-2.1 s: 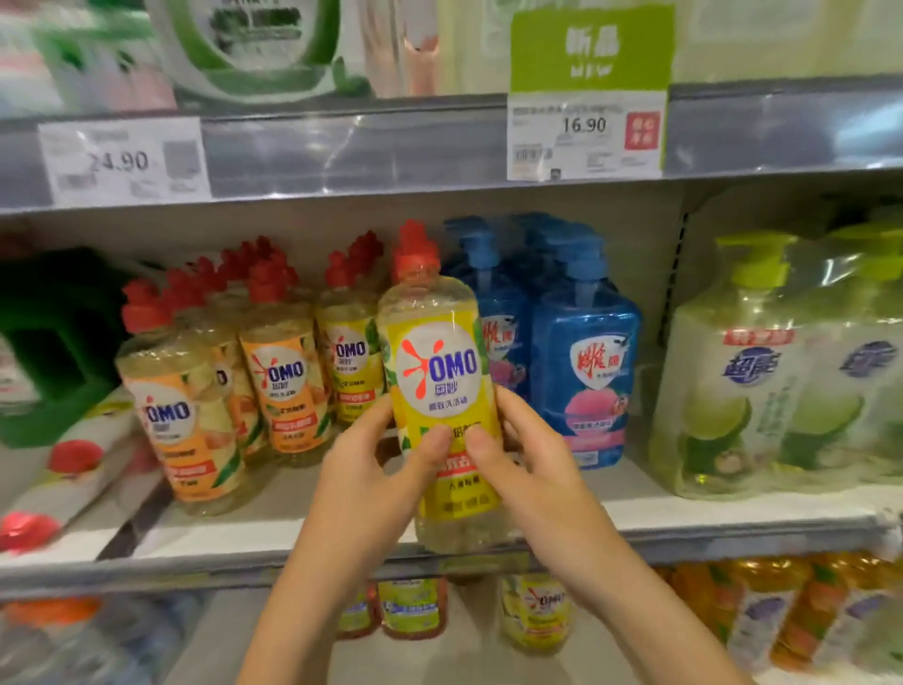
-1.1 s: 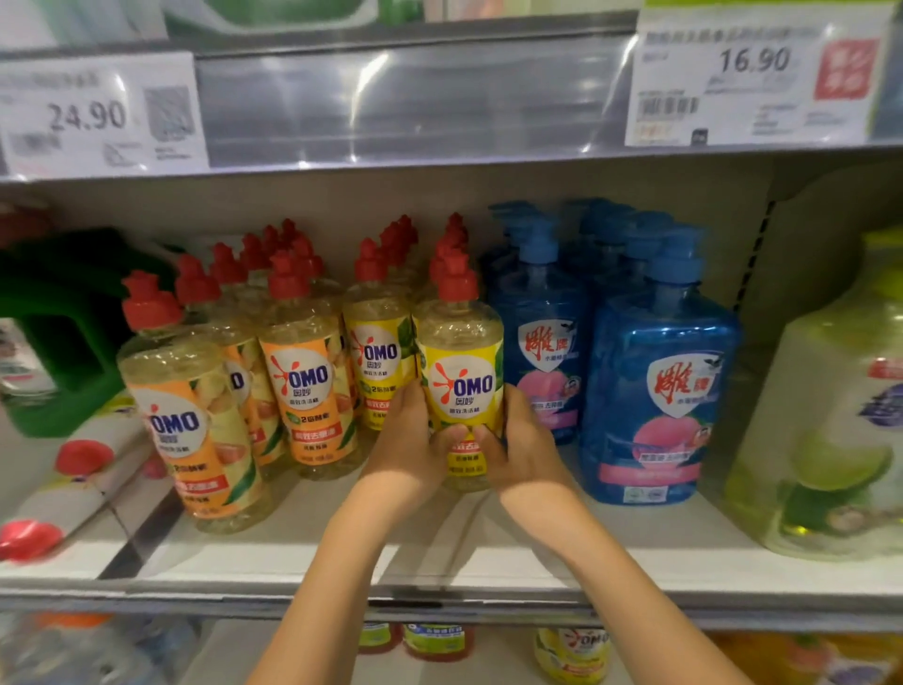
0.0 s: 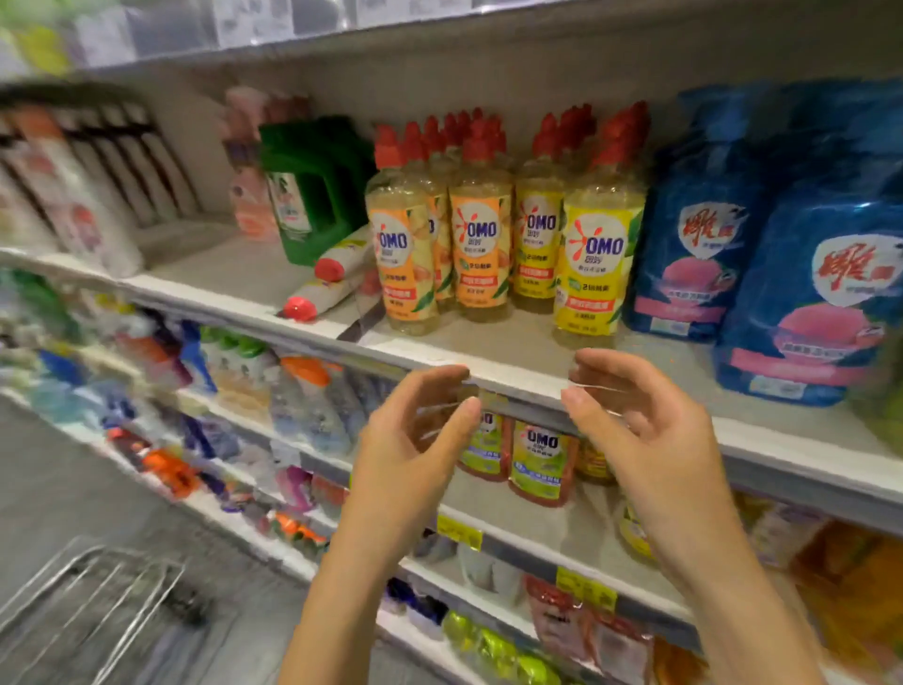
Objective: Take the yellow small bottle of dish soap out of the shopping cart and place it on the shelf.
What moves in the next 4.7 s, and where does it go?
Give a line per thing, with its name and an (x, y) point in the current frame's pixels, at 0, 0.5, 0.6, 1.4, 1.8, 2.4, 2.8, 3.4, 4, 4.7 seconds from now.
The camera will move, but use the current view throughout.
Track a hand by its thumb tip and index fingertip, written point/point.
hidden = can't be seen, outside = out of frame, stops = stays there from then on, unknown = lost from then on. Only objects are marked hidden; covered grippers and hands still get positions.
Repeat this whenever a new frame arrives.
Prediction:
left hand: (483, 402)/(484, 376) (77, 554)/(51, 513) outside outside outside outside outside outside outside outside
right hand: (563, 391)/(569, 356) (194, 532)/(197, 486) (52, 561)/(45, 515) outside outside outside outside outside outside unknown

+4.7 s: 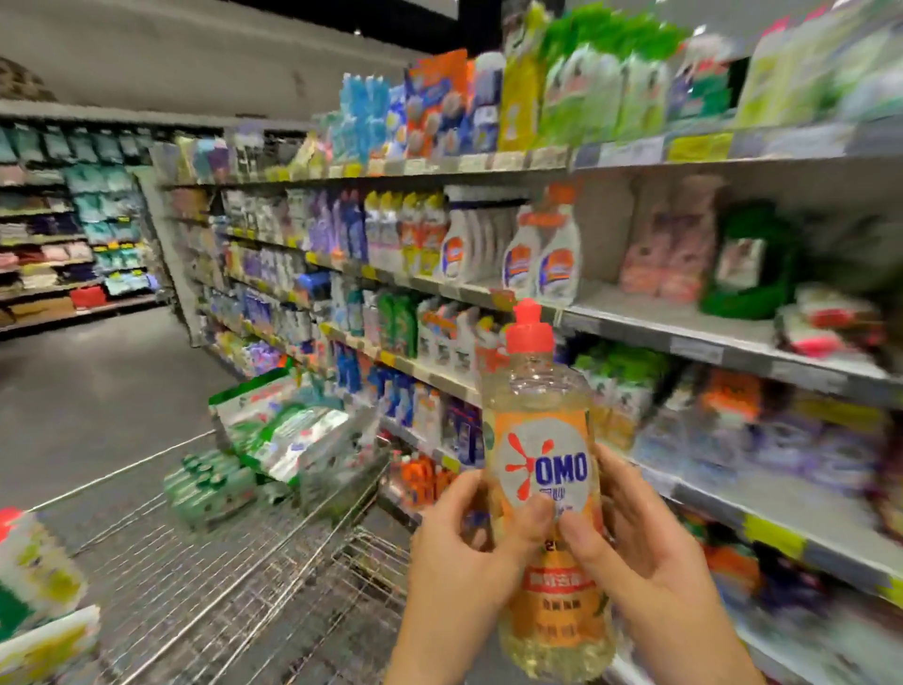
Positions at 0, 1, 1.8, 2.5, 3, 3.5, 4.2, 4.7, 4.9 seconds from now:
orange-label OMO dish soap bottle: (546, 501) outside outside outside outside outside outside hidden hidden
left hand: (563, 491)/(536, 484) outside outside outside outside outside outside (753, 511)/(723, 501) (492, 671)/(486, 660)
right hand: (560, 536)/(571, 443) outside outside outside outside outside outside (797, 505)/(755, 465) (588, 627)/(540, 573)

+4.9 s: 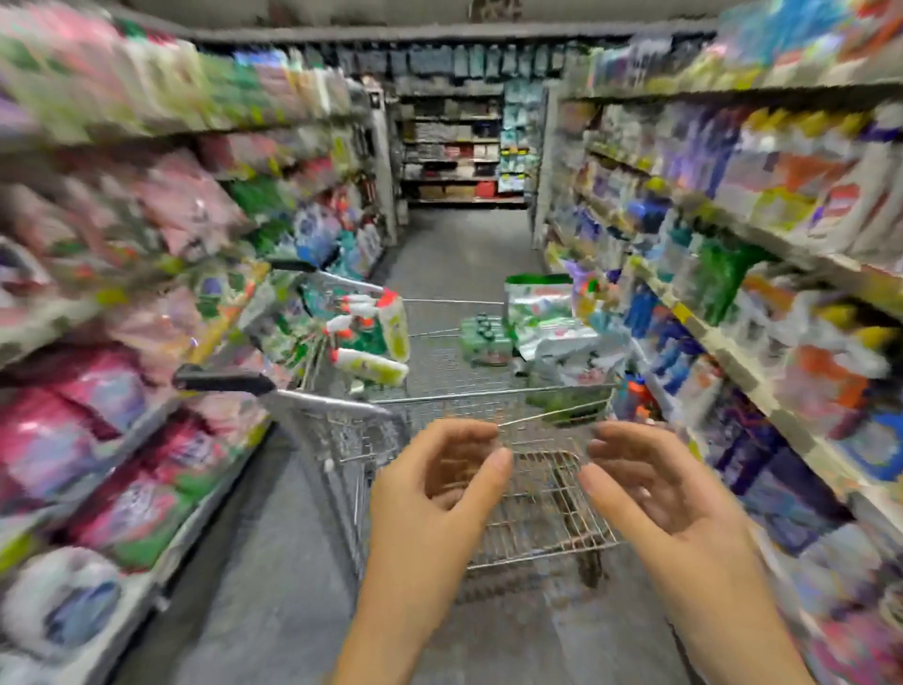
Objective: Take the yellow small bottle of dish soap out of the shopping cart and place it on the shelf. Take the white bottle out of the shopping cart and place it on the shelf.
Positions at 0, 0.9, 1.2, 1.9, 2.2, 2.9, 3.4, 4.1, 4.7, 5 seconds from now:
white OMO bottle with red cap: (370, 366) (370, 366) (370, 366) (361, 369) (360, 360) (408, 321) (486, 299) (790, 220) outside outside
left hand: (511, 458)/(508, 445) (423, 311)/(418, 302) (378, 321)/(365, 312) (372, 369)/(357, 376) (372, 362)/(357, 366) (411, 326)/(405, 318) (487, 295)/(485, 293) (795, 189)/(824, 180) outside outside
right hand: (589, 489)/(588, 444) (439, 302)/(436, 293) (393, 315)/(393, 303) (377, 375)/(374, 360) (376, 366)/(374, 358) (414, 336)/(416, 325) (487, 322)/(492, 308) (767, 241)/(797, 226) outside outside

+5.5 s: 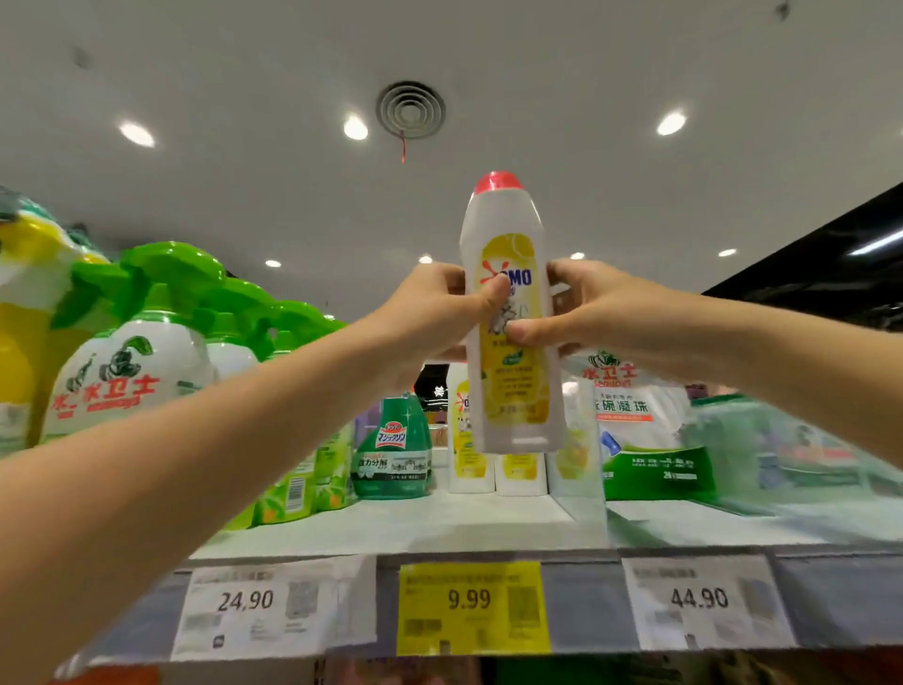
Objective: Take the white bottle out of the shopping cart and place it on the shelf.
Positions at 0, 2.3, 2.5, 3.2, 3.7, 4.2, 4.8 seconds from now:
white OMO bottle with red cap: (509, 314) (464, 416) (465, 435) (465, 435) hidden hidden hidden
left hand: (511, 278)/(514, 297) (475, 471)/(459, 467) (483, 444)/(457, 450) (469, 486)/(437, 530) unknown
right hand: (504, 328)/(498, 293) (478, 436)/(466, 433) (476, 394)/(474, 401) (417, 490)/(413, 491) unknown

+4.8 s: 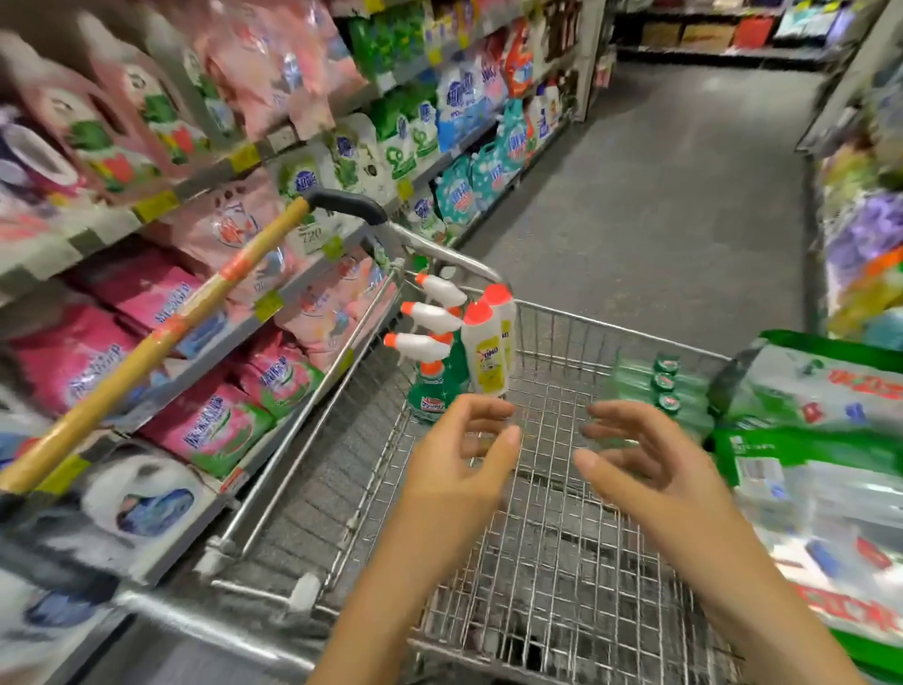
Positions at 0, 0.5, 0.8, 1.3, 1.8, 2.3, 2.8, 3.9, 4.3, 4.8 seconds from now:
white OMO bottle with red cap: (485, 352) (485, 352) (483, 347) (485, 359) (524, 327) (617, 351) hidden hidden hidden hidden
left hand: (519, 430)/(524, 415) (488, 380)/(478, 341) (482, 370)/(474, 332) (478, 372)/(460, 337) (508, 336)/(510, 308) (604, 365)/(608, 336) unknown
right hand: (587, 467)/(585, 411) (506, 371)/(515, 330) (482, 358)/(492, 319) (473, 359)/(480, 336) (509, 318)/(521, 295) (604, 344)/(615, 306) unknown

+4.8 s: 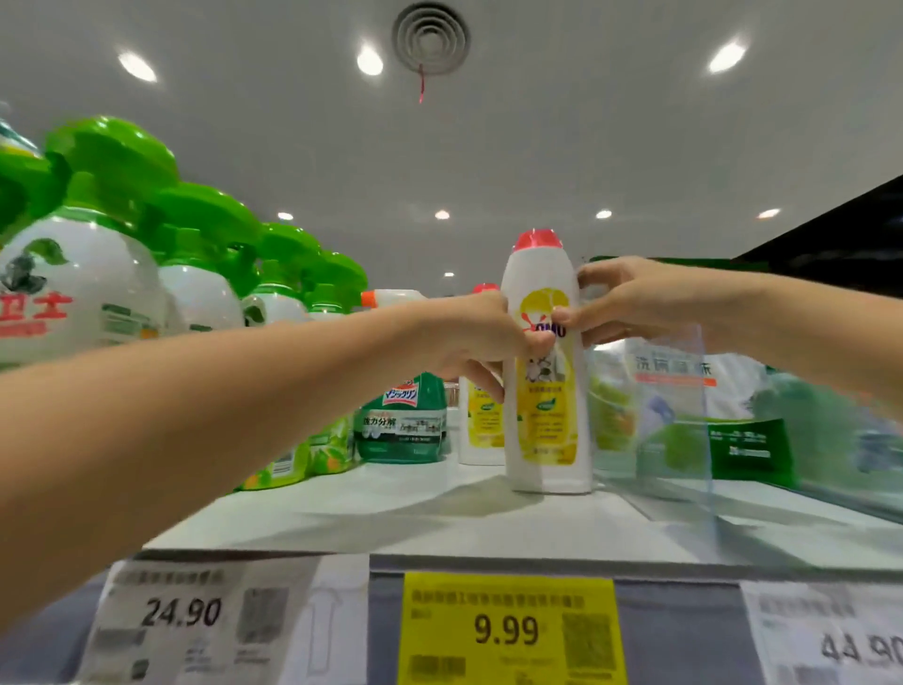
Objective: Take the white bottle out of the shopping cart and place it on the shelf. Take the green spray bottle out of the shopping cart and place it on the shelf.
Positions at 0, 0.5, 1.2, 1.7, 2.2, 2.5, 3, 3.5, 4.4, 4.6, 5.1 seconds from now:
left hand: (559, 341)/(536, 343) (551, 386)/(547, 364) (550, 402)/(521, 379) (559, 358)/(538, 368) unknown
right hand: (551, 323)/(540, 304) (552, 338)/(560, 326) (551, 341)/(571, 327) (567, 303)/(573, 307) unknown

